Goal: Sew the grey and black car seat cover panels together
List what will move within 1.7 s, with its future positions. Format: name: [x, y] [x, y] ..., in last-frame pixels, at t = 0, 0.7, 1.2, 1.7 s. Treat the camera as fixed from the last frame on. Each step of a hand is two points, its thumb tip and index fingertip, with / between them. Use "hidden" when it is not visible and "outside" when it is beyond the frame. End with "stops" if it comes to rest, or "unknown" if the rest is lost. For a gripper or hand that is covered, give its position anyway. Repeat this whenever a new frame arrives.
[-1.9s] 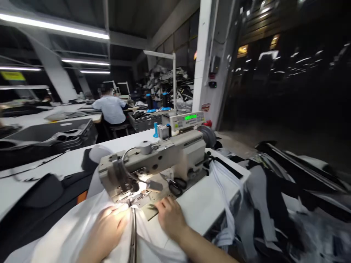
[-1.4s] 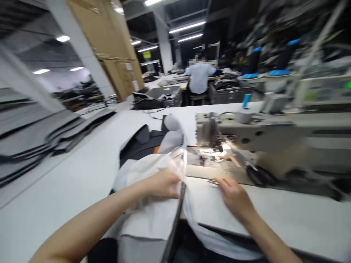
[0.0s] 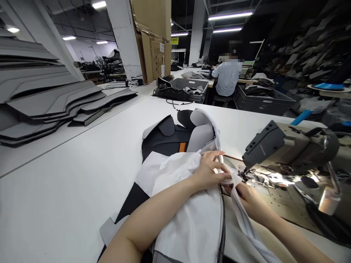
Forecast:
black and grey seat cover with orange stripe: [181, 183] [181, 171] [184, 169] [182, 171]
long white fabric strip: [246, 223] [239, 217] [237, 216] [235, 215]
left hand: [234, 178]/[232, 178] [238, 179]/[234, 179] [241, 181]/[234, 181] [235, 180]/[233, 180]
right hand: [225, 187]/[228, 193] [220, 185]/[220, 191] stops

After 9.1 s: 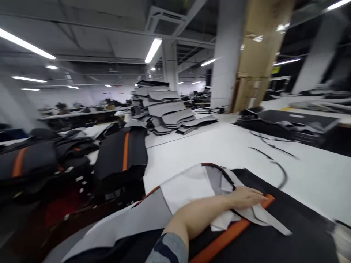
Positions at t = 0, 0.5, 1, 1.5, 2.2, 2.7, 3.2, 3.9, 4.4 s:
black and grey seat cover with orange stripe: [208, 219] [223, 205] [238, 188] [256, 171] [256, 171] [286, 198] [306, 208] [308, 208] [309, 210]
grey curved fabric panel: hidden hidden hidden [265, 224] [271, 230] outside outside outside outside

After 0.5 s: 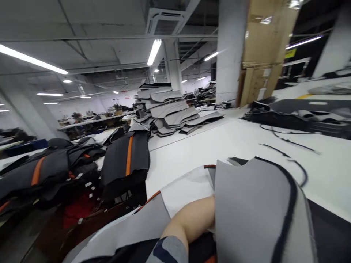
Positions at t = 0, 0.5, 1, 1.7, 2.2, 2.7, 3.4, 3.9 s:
black and grey seat cover with orange stripe: [227, 211] [244, 193] [263, 173] [263, 173] [300, 208] [327, 222] [330, 221] [331, 223]
grey curved fabric panel: hidden hidden [276, 238] [284, 244] outside outside outside outside

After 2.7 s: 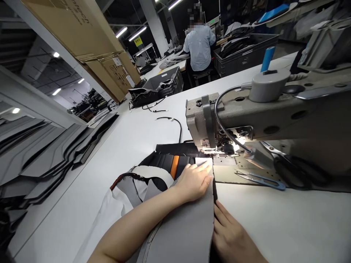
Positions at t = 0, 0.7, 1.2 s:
left hand: [210, 176]/[211, 169] [213, 174]/[210, 161] [213, 181]/[211, 164]
right hand: [212, 228]/[199, 222] [217, 225]/[202, 220] [212, 245]/[203, 238]

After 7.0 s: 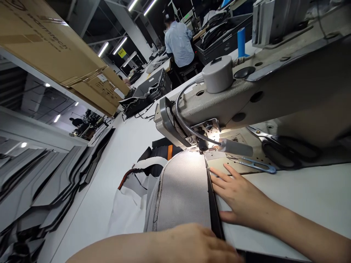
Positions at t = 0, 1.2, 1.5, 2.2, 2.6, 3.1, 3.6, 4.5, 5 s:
grey curved fabric panel: [181, 197] [190, 215] [192, 217] [191, 213] [192, 209] [192, 208] [189, 208] [193, 209] [189, 205]
right hand: [211, 212]/[205, 187] [214, 235]/[208, 199] [212, 231]/[208, 198] [212, 232]/[207, 201] [211, 233]/[207, 202] [208, 219]/[204, 194] [210, 219]/[208, 191] [211, 230]/[205, 207] [212, 209]/[208, 197]

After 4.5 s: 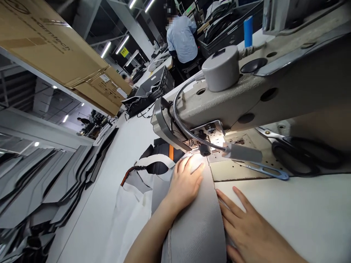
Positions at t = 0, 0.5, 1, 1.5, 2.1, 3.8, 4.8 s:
black and grey seat cover with orange stripe: [140, 194] [139, 193] [136, 202] [133, 200] [135, 193] [142, 196] [142, 198]
grey curved fabric panel: [195, 216] [191, 211] [189, 224] [189, 218] [182, 183] [179, 174] [181, 176]
left hand: [200, 177]/[204, 165] [200, 168]/[204, 161] [204, 188]/[206, 172] [199, 184]/[204, 170] [209, 235]/[208, 185] [190, 192]/[200, 168] [200, 197]/[205, 171]
right hand: [215, 240]/[208, 215] [216, 217]/[211, 204] [215, 257]/[215, 262] [221, 243]/[207, 240] [209, 225]/[202, 217] unknown

